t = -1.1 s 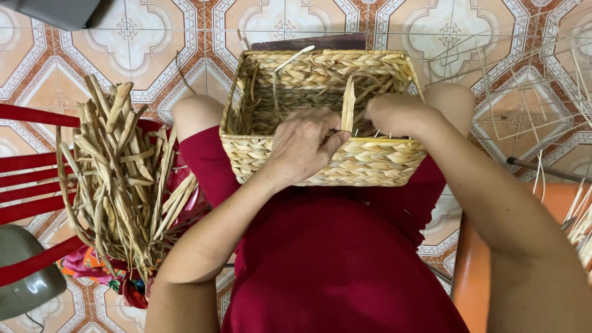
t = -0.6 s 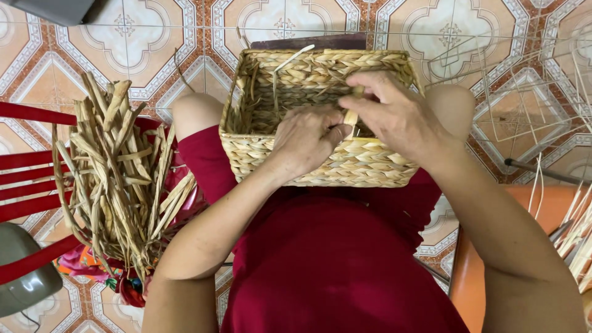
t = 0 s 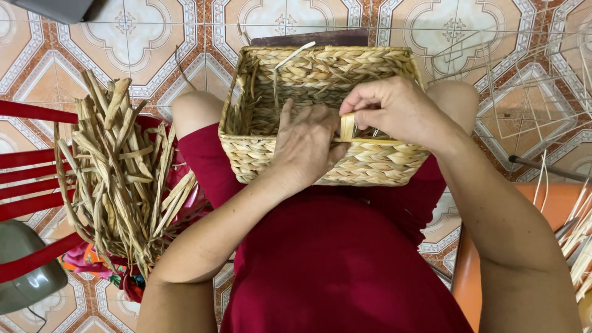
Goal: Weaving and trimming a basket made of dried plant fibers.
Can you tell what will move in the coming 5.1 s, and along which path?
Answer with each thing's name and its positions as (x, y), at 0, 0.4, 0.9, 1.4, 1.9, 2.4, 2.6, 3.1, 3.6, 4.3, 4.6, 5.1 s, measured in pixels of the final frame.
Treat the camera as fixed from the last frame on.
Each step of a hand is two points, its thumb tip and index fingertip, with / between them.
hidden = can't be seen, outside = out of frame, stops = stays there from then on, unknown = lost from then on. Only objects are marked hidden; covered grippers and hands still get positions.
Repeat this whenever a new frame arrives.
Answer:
flat dried fiber strip: (347, 126) (348, 128) (350, 129) (358, 138) (348, 116) (356, 125) (350, 130) (352, 134) (358, 134) (365, 141) (361, 144) (363, 135)
left hand: (345, 150)/(335, 130) (345, 144)/(333, 134) (350, 127)/(335, 136) (349, 139)/(345, 131) (353, 131)/(344, 135) (361, 146)/(348, 134) (356, 151)/(346, 134) (350, 150)/(340, 135) (351, 131)/(346, 137) (358, 138)/(351, 134) (351, 148)/(359, 133) (349, 147)/(357, 137)
right hand: (350, 118)/(343, 114) (348, 130)/(350, 129) (363, 149)/(363, 135) (393, 140)/(394, 139) (366, 98)/(348, 97) (364, 118)/(360, 117) (358, 123)/(355, 119) (362, 131)/(363, 129) (372, 154)/(371, 142) (364, 159)/(368, 156) (366, 158)/(371, 156) (368, 125)/(373, 125)

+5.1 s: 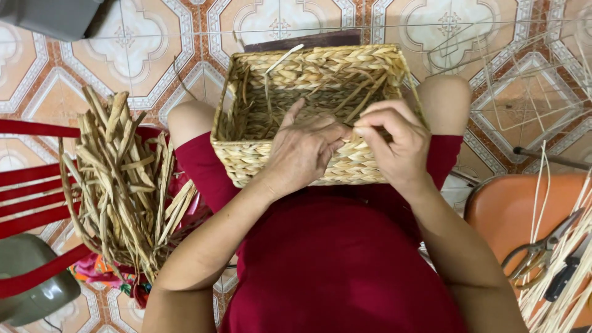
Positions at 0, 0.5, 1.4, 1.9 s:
rectangular woven basket: (316, 114) (322, 112) (331, 121) (324, 113)
flat dried fiber strip: (352, 134) (349, 121) (369, 192) (366, 191)
left hand: (340, 147)/(347, 136) (349, 130)/(340, 131) (358, 191)/(364, 184) (356, 188)/(362, 181)
right hand: (357, 124)/(362, 124) (360, 110)/(361, 104) (350, 94)/(342, 95) (323, 135)/(319, 135)

